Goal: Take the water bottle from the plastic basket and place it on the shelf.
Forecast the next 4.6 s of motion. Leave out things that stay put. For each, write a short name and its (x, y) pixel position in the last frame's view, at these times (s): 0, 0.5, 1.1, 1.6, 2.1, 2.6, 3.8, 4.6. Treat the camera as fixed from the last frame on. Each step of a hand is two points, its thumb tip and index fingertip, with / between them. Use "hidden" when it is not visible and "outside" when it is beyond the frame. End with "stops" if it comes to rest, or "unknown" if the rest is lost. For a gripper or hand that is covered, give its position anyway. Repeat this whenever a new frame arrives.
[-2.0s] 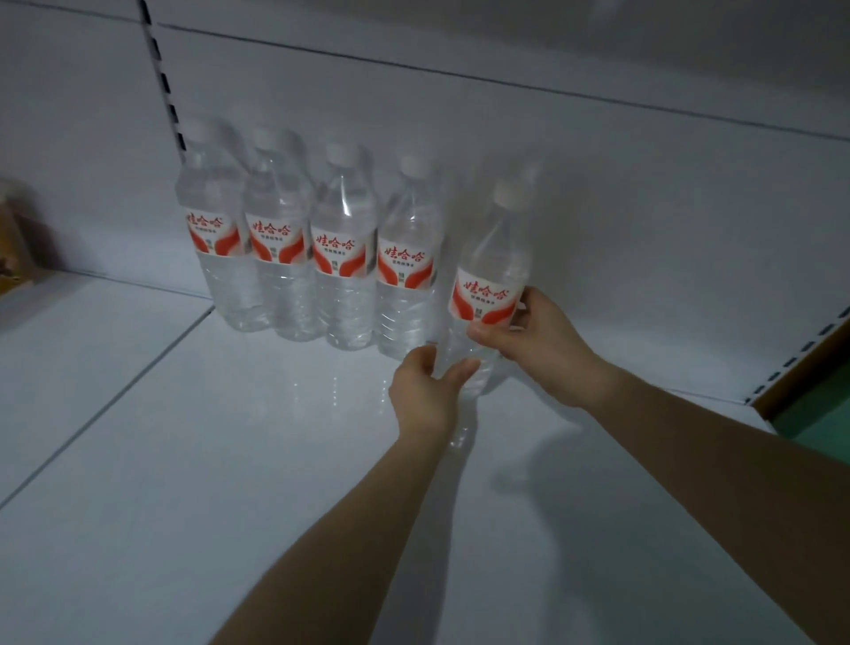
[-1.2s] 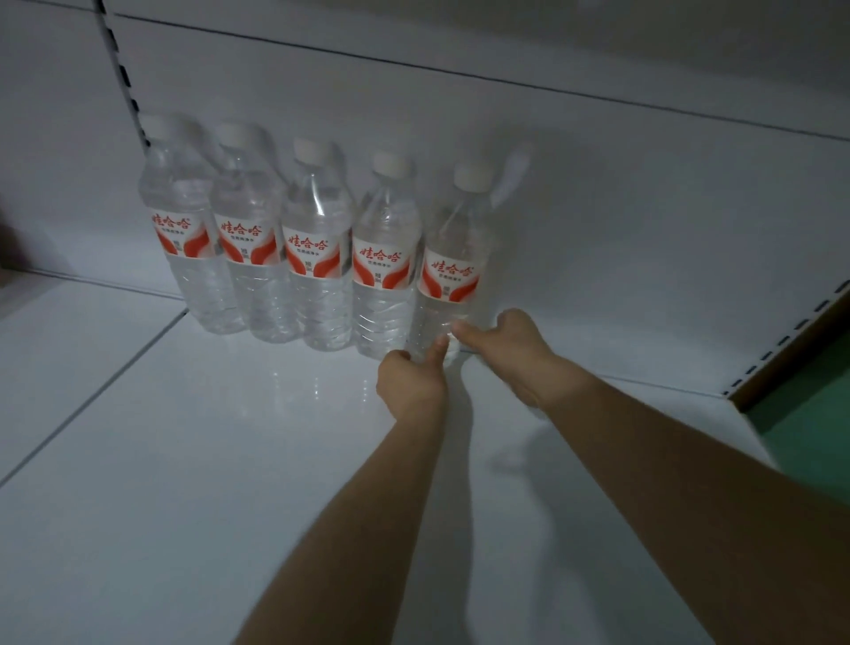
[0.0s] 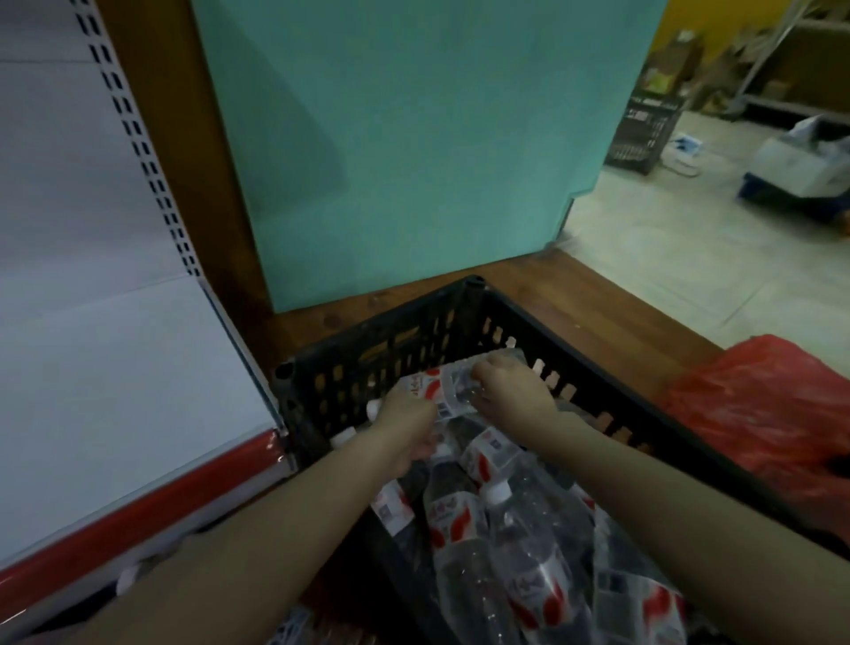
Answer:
clear water bottle with red-white label: (449, 386) (441, 389) (422, 323) outside outside outside outside outside
left hand: (435, 409)/(443, 413) (460, 392)/(464, 412) (471, 342)/(435, 341) outside outside outside outside (47, 346)/(86, 361)
right hand: (470, 385)/(478, 397) (458, 402)/(464, 359) (423, 392)/(464, 352) outside/(48, 386) outside outside outside (59, 346)/(66, 337)

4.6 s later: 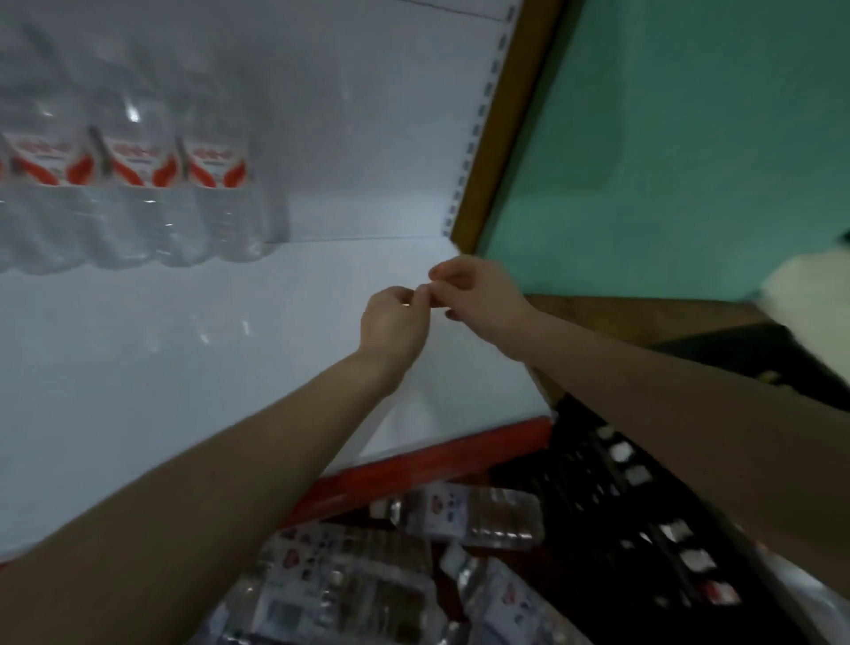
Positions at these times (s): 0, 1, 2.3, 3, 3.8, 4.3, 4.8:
clear water bottle with red-white label: hidden outside outside (316, 220) (285, 161) stops
left hand: (425, 281)/(431, 302) outside/(835, 614) (782, 473)/(729, 338) (336, 275)/(310, 270) (284, 231)/(290, 251) (289, 243)/(291, 255) (448, 307)/(436, 289)
right hand: (430, 284)/(426, 275) outside/(833, 600) (801, 447)/(764, 347) (309, 278)/(320, 233) (283, 201)/(291, 172) (291, 220)/(303, 211) (449, 272)/(439, 267)

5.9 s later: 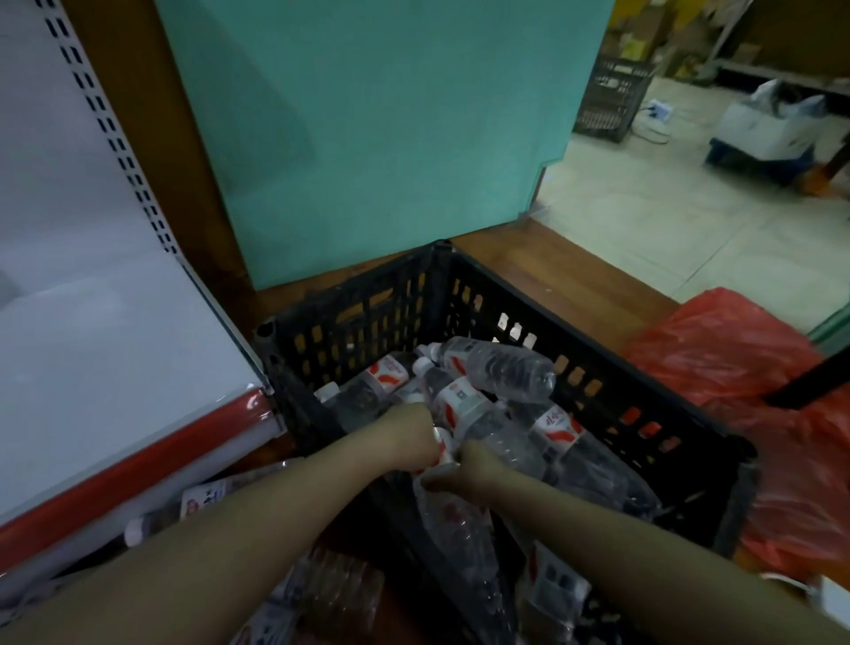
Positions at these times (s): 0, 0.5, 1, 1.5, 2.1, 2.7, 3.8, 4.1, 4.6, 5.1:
clear water bottle with red-white label: (454, 512) (454, 379) (276, 273) outside (6, 258) outside outside outside stops
left hand: (435, 438)/(431, 454) (463, 369)/(453, 383) (278, 354)/(266, 284) outside outside outside/(6, 301) outside/(13, 309) outside/(31, 319) (211, 247)/(229, 266) (420, 369)/(413, 383)
right hand: (421, 480)/(434, 471) (450, 385)/(457, 367) (246, 296)/(267, 262) outside outside outside outside outside/(9, 248) (221, 238)/(221, 241) (436, 416)/(455, 374)

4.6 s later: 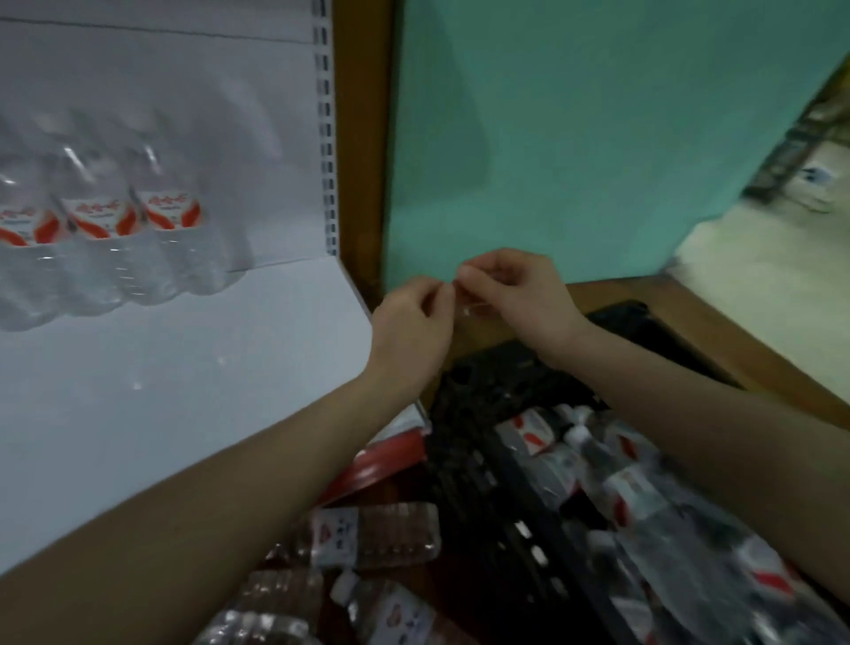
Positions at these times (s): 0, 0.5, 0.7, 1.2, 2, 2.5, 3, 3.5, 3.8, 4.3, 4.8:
clear water bottle with red-white label: (648, 521) (644, 532) (638, 527) (637, 503) (505, 268) (283, 270) (248, 236) (269, 222) (257, 211) (233, 194) (232, 193)
left hand: (445, 282)/(450, 303) (639, 466)/(628, 482) (639, 485)/(633, 502) (658, 484)/(623, 477) (538, 331)/(497, 271) (306, 311)/(270, 262) (262, 282)/(244, 255) (264, 284)/(260, 289) (251, 274)/(263, 299) (233, 258)/(250, 285) (235, 261)/(252, 285)
right hand: (455, 273)/(456, 277) (615, 512)/(633, 462) (616, 506)/(633, 456) (639, 485)/(661, 494) (518, 298)/(491, 254) (265, 309)/(281, 262) (257, 243)/(274, 216) (257, 258)/(273, 234) (249, 250)/(266, 214) (231, 237)/(234, 204) (228, 236)/(242, 215)

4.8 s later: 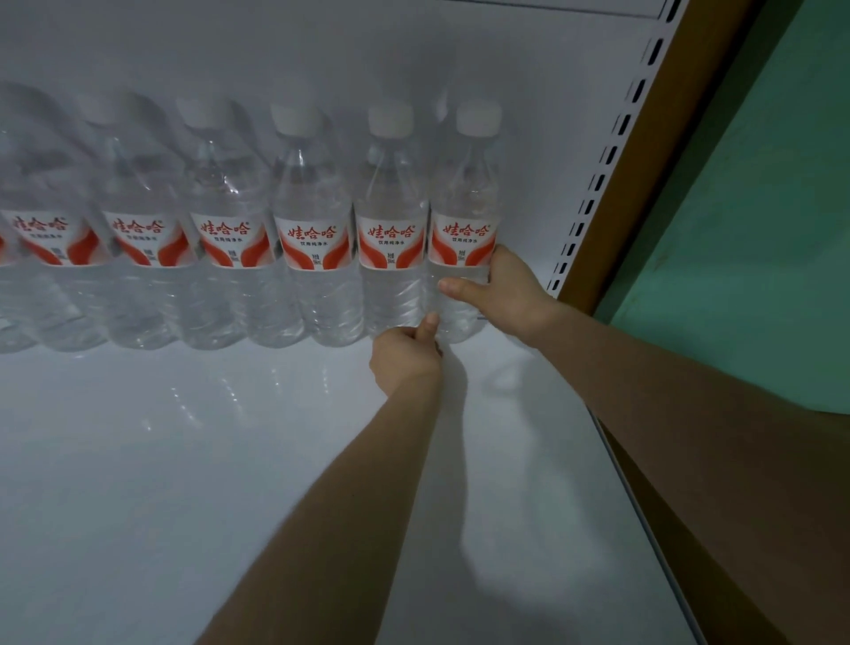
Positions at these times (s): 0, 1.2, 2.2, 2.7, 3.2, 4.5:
clear water bottle with red-white label: outside outside outside hidden (845, 419) (533, 239)
left hand: (429, 310)/(441, 344) outside unknown
right hand: (434, 282)/(452, 254) outside outside unknown

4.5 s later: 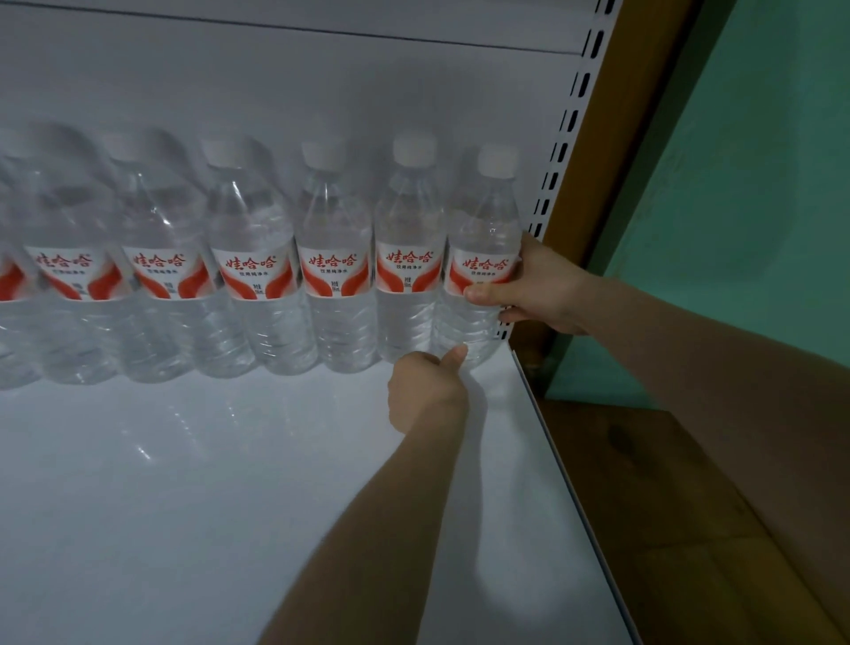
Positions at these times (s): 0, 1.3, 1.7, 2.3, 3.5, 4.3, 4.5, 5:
clear water bottle with red-white label: outside outside outside outside hidden outside outside (458, 424)
left hand: (455, 338)/(449, 365) outside outside outside unknown
right hand: (461, 296)/(465, 246) outside outside outside unknown

